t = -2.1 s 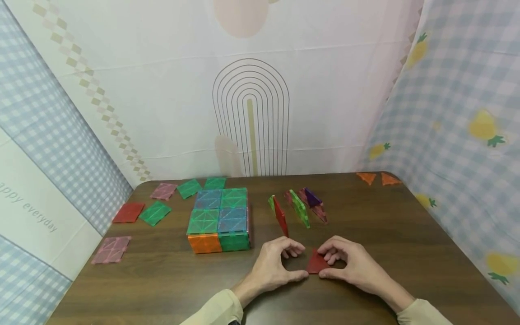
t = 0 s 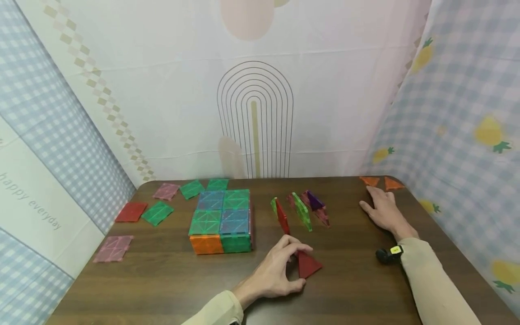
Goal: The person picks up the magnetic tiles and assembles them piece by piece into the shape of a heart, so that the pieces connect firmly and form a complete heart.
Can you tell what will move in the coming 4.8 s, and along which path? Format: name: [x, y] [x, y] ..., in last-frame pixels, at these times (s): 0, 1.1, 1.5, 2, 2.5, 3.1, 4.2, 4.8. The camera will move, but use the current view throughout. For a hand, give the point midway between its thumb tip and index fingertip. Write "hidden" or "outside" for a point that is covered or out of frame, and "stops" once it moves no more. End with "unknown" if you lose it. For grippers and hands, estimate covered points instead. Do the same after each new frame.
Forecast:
orange triangular magnetic tile: [371, 181] [363, 214] [362, 223] [364, 227] [334, 248] [320, 259] stops
right hand: [365, 192] [361, 212] [365, 222] [361, 228] [336, 249] [323, 252] [387, 192] [395, 191]

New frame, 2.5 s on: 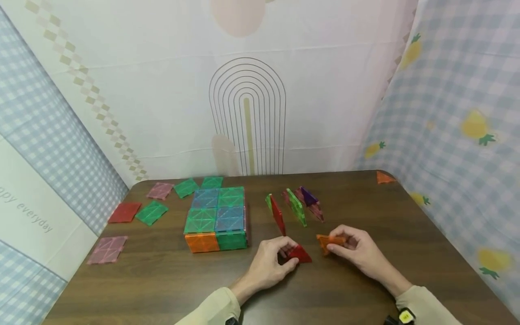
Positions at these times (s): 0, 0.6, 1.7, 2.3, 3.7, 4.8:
orange triangular magnetic tile: [328, 242] [315, 253] stops
orange triangular magnetic tile: [383, 178] [383, 178] [383, 178] [383, 178] [380, 206] [329, 254]
right hand: [331, 243] [318, 246] [379, 186] [386, 185] [372, 202] [327, 257]

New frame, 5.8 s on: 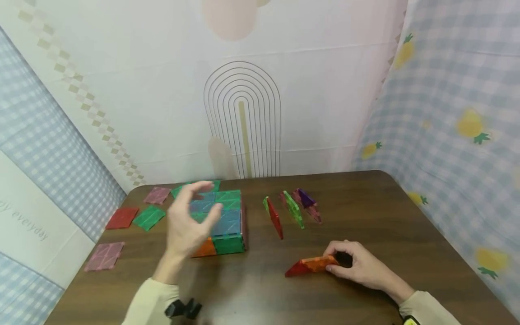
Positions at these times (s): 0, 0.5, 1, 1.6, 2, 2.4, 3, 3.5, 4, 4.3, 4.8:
red triangular magnetic tile: [298, 269] [299, 274] [299, 273] [299, 274] [301, 282] stops
orange triangular magnetic tile: [314, 265] [316, 271] [316, 269] [316, 269] [316, 274] stops
orange triangular magnetic tile: [329, 263] [331, 270] [331, 268] [331, 268] [332, 270] [332, 270] [331, 270] stops
pink square magnetic tile: [105, 256] [105, 256] [105, 256] [115, 253] [111, 236] [172, 216] [277, 258] [287, 262] stops
left hand: [218, 196] [118, 221] [108, 249] [119, 249] [118, 234] [179, 222] [281, 260] [291, 262] stops
right hand: [327, 266] [329, 272] [329, 271] [328, 272] [328, 274] [329, 274] [329, 274] [329, 275] [332, 227] [319, 210] [321, 205]

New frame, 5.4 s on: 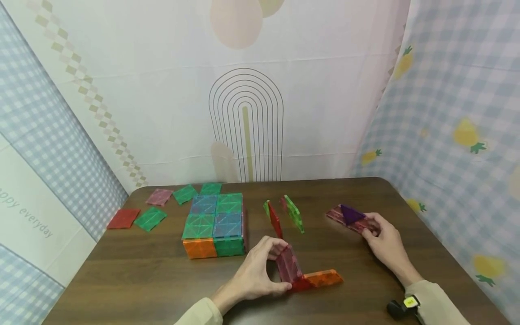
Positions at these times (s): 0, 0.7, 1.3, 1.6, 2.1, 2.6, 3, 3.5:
pink and purple trapezoid of magnetic tiles: [352, 219] [316, 247] [307, 247] stops
left hand: [292, 265] [292, 265] [292, 265] [293, 264] [220, 196] [164, 207] [162, 220] [161, 220]
right hand: [361, 223] [328, 244] [318, 245] stops

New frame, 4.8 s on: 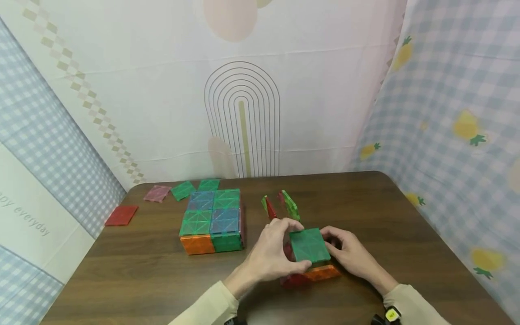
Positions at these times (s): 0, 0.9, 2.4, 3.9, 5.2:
red square magnetic tile: [121, 215] [121, 215] [123, 215] [133, 215] hidden
left hand: [308, 245] [284, 213] [128, 215] [141, 216] unknown

